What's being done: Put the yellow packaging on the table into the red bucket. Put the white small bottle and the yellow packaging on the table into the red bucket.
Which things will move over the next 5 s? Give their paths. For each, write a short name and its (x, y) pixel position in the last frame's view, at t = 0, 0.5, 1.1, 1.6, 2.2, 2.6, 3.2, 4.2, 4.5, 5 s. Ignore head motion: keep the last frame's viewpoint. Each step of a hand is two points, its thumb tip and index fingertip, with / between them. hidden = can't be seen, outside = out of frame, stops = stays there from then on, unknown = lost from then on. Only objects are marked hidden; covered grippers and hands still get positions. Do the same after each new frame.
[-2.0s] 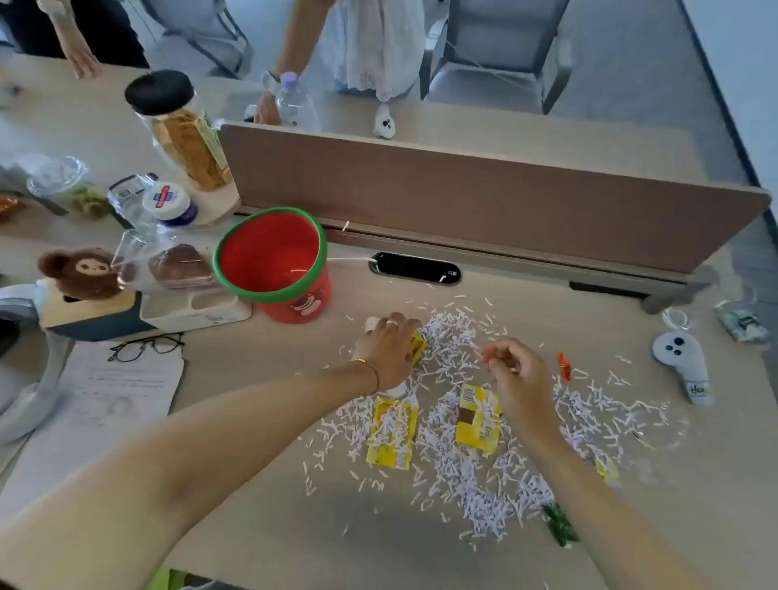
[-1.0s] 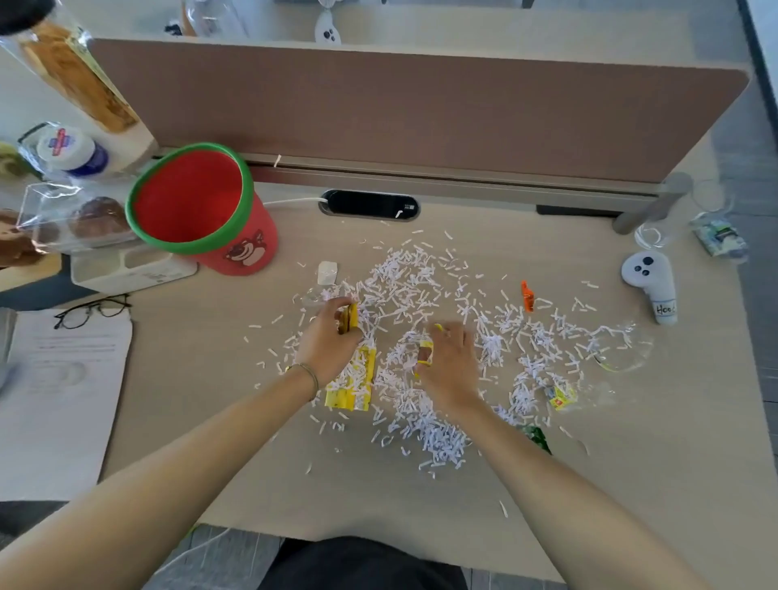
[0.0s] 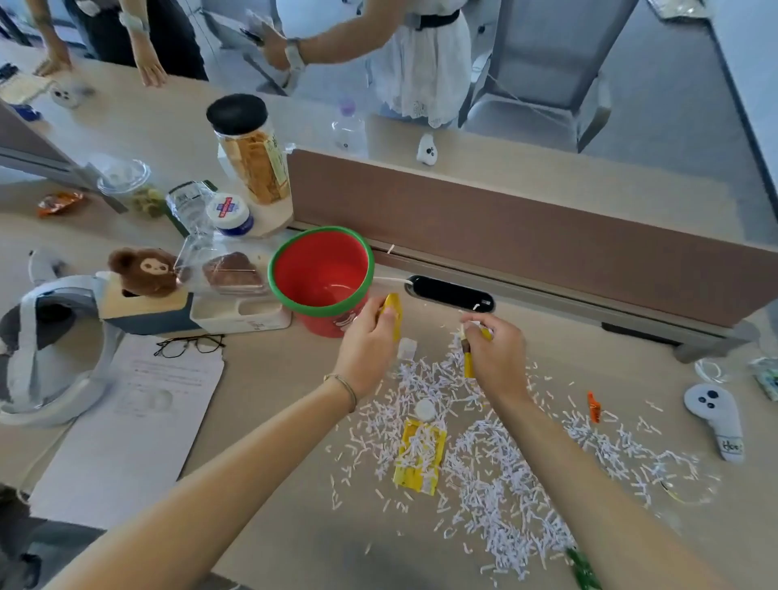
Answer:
small yellow wrapper: (393, 314) hidden hidden (336, 288) (336, 292) (334, 292) (341, 284) (338, 292) stops
yellow wrapper with brown patch: (469, 353) (368, 279) (316, 290) hidden hidden hidden hidden hidden hidden hidden
large yellow packet: (421, 456) (421, 456) (421, 456) (421, 456) (421, 456) (421, 456) (421, 456) (421, 456) (411, 448) (420, 440)
small white container: (407, 349) (407, 349) (407, 349) (407, 349) (407, 349) (407, 349) (407, 349) (391, 383) (386, 394) (378, 399)
left hand: (388, 303)/(401, 309) (326, 270)/(321, 250) (295, 257)/(302, 245) (314, 271)/(325, 261) (315, 273)/(320, 259) (307, 269)/(313, 255) (325, 296)/(336, 282) (401, 362)/(411, 361) (372, 389)/(379, 387) (367, 395)/(368, 396)
right hand: (473, 324)/(457, 323) (373, 252)/(360, 261) (322, 267)/(316, 268) (384, 253)/(371, 263) (385, 251)/(381, 261) (376, 234)/(369, 243) (378, 275)/(364, 274) (456, 437)/(445, 422) (404, 463)/(434, 418) (440, 421)/(446, 412)

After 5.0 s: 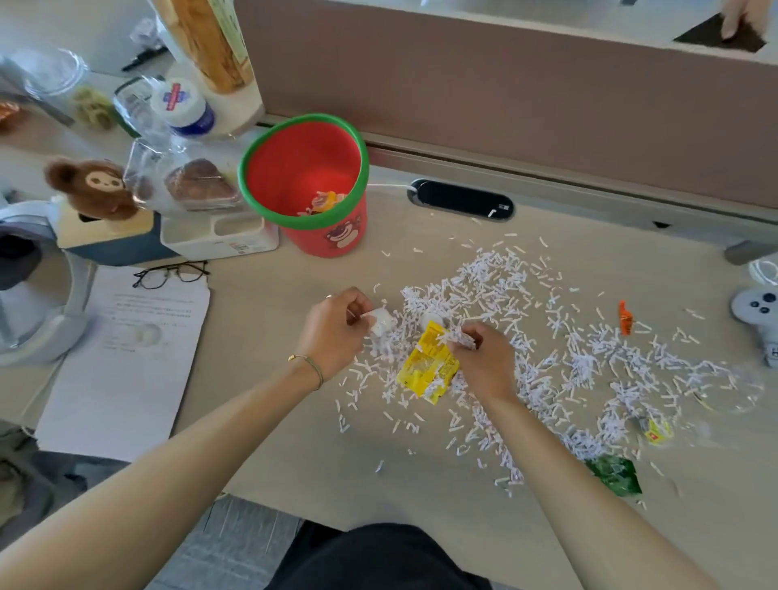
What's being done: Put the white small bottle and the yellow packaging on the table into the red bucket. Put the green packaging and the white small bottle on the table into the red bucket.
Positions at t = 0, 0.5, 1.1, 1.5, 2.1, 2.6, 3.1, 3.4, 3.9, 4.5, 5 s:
large yellow packet: (430, 362) (436, 265) (336, 159) (309, 189) (322, 198) stops
small white container: (381, 321) (332, 194) hidden hidden hidden hidden hidden hidden hidden hidden hidden
green wrapper: (615, 474) (615, 474) (615, 474) (615, 474) (615, 474) (615, 474) (627, 482) (601, 433) (552, 388) (519, 359) (395, 288)
clear wrapper with yellow label: (658, 429) (658, 429) (658, 429) (658, 429) (658, 429) (658, 429) (658, 429) (658, 429) (624, 407) (597, 375) (508, 296)
left hand: (368, 317)/(369, 318) (319, 199)/(314, 196) (259, 153)/(272, 146) (246, 146)/(261, 141) (384, 225)/(397, 199) (581, 406)/(593, 388) (627, 488)/(634, 450) (613, 443)/(620, 441) (575, 399)/(588, 395) (543, 369)/(555, 361) (401, 303)/(413, 290)
right hand: (451, 342)/(459, 332) (462, 249)/(470, 243) (357, 135)/(365, 133) (304, 162)/(319, 139) (441, 238)/(422, 217) (674, 415)/(655, 389) (727, 500)/(711, 467) (670, 457)/(699, 428) (627, 410)/(637, 408) (597, 387)/(598, 389) (486, 302)/(492, 318)

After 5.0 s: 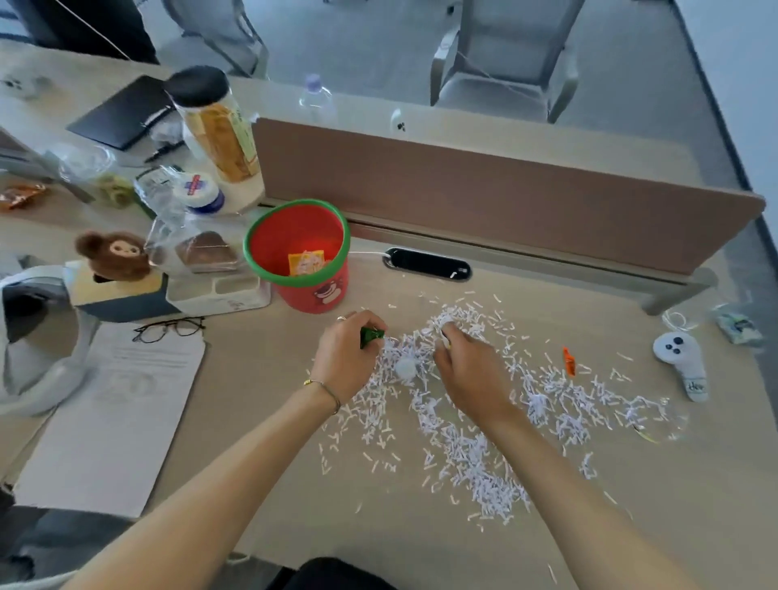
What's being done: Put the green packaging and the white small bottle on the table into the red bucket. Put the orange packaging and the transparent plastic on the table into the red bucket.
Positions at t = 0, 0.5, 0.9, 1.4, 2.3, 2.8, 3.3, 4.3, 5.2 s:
green wrapper: (370, 335) (303, 246) (301, 236) (295, 274) (295, 274) hidden hidden hidden hidden
clear wrapper with yellow label: (461, 337) (348, 246) (319, 223) (296, 209) hidden hidden hidden hidden hidden
orange wrapper: (569, 362) (569, 362) (569, 362) (569, 362) (569, 362) (569, 362) hidden hidden (543, 391)
transparent plastic strip: (665, 422) (665, 422) (665, 422) (665, 422) (665, 422) (665, 422) (660, 418) hidden (637, 404)
left hand: (374, 344)/(383, 333) (296, 249)/(303, 238) (291, 225)/(300, 221) (264, 228)/(279, 212) (397, 290)/(415, 274) (548, 366)/(566, 350) (566, 369)/(574, 373) (554, 370)/(563, 358) (548, 394)/(544, 390)
right hand: (442, 341)/(447, 354) (350, 252)/(358, 268) (321, 229)/(324, 237) (305, 220)/(308, 222) (441, 295)/(433, 282) (627, 419)/(615, 401) (663, 448)/(671, 419) (567, 405)/(582, 386) (620, 412)/(618, 424)

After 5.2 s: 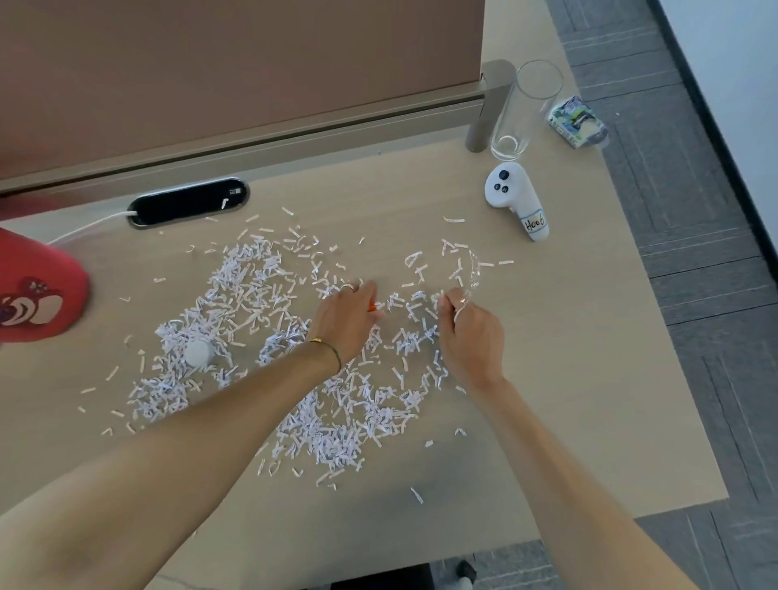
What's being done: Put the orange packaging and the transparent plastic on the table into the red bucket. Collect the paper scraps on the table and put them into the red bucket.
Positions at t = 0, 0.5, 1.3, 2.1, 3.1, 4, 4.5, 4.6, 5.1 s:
orange wrapper: (373, 307) (316, 308) outside hidden hidden hidden hidden hidden hidden
transparent plastic strip: (469, 280) (406, 257) outside outside outside stops
white shredded paper scraps: (310, 371) (310, 371) (310, 371) (310, 371) (310, 371) (329, 361) (316, 357) (314, 359) (287, 348)
left hand: (377, 308)/(369, 307) (319, 315)/(327, 315) outside outside (80, 458)/(66, 397) (232, 340)/(225, 339) (184, 341)/(184, 364) (187, 350)/(184, 375) (170, 368)/(167, 388)
right hand: (448, 300)/(449, 315) (380, 286)/(384, 301) outside outside (151, 363)/(119, 374) (338, 370)/(322, 352) (288, 390)/(307, 347) (275, 388)/(290, 351) (284, 327)/(290, 348)

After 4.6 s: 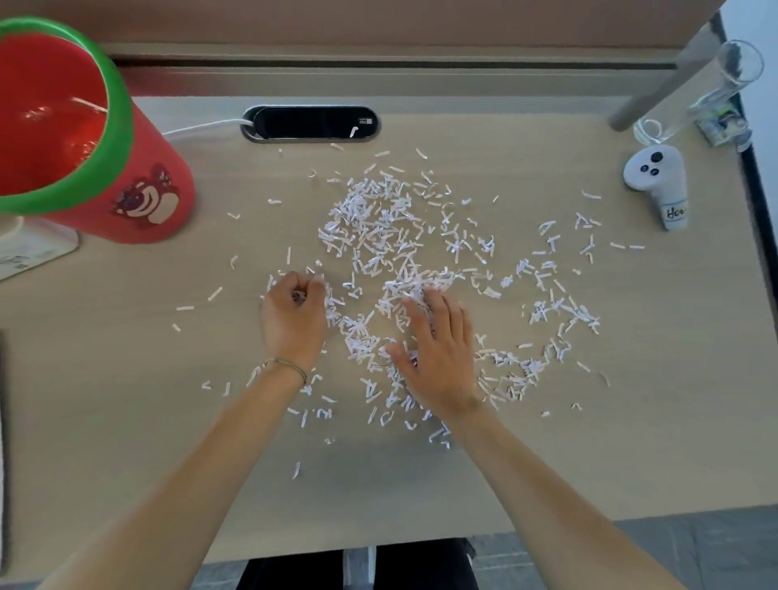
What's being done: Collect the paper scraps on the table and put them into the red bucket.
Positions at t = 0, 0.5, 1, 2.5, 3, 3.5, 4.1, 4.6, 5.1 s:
white shredded paper scraps: (407, 316) (383, 300) (304, 279) (43, 145) (270, 323) (270, 323) (404, 303) (446, 303) (414, 298)
left hand: (315, 281)/(312, 306) (300, 296)/(296, 317) (171, 180)/(176, 219) outside outside (266, 446)/(206, 406) (374, 316)/(325, 269) (401, 275)/(385, 289) (379, 304)/(363, 327)
right hand: (393, 336)/(410, 301) (411, 275)/(417, 298) (294, 158)/(303, 190) (1, 59)/(6, 94) (80, 141)/(52, 151) (325, 324)/(300, 326) (472, 351)/(454, 327) (532, 364)/(560, 330) (410, 324)/(428, 279)

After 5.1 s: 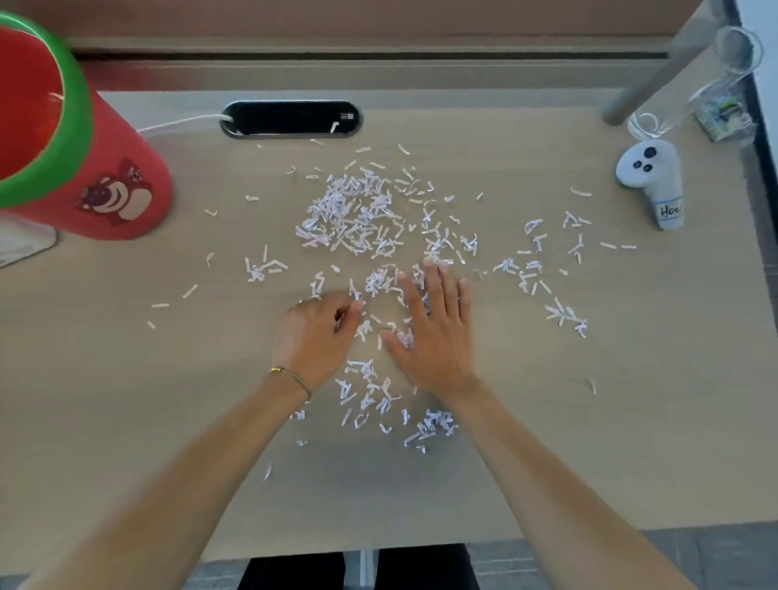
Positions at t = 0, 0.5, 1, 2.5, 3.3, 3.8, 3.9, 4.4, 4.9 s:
white shredded paper scraps: (383, 298) (359, 306) (241, 251) outside (315, 237) (315, 237) (315, 237) (364, 205) (337, 224)
left hand: (354, 304)/(337, 326) (322, 305)/(302, 331) (183, 231)/(160, 272) outside (84, 306)/(95, 274) (256, 250)/(232, 209) (265, 224)/(239, 187) (371, 213)/(368, 178) (249, 238)/(233, 198)
right hand: (388, 325)/(408, 278) (413, 308)/(425, 331) (267, 220)/(289, 262) outside (175, 200)/(138, 207) (326, 247)/(301, 249) (343, 248)/(319, 249) (409, 191)/(389, 179) (331, 185)/(332, 148)

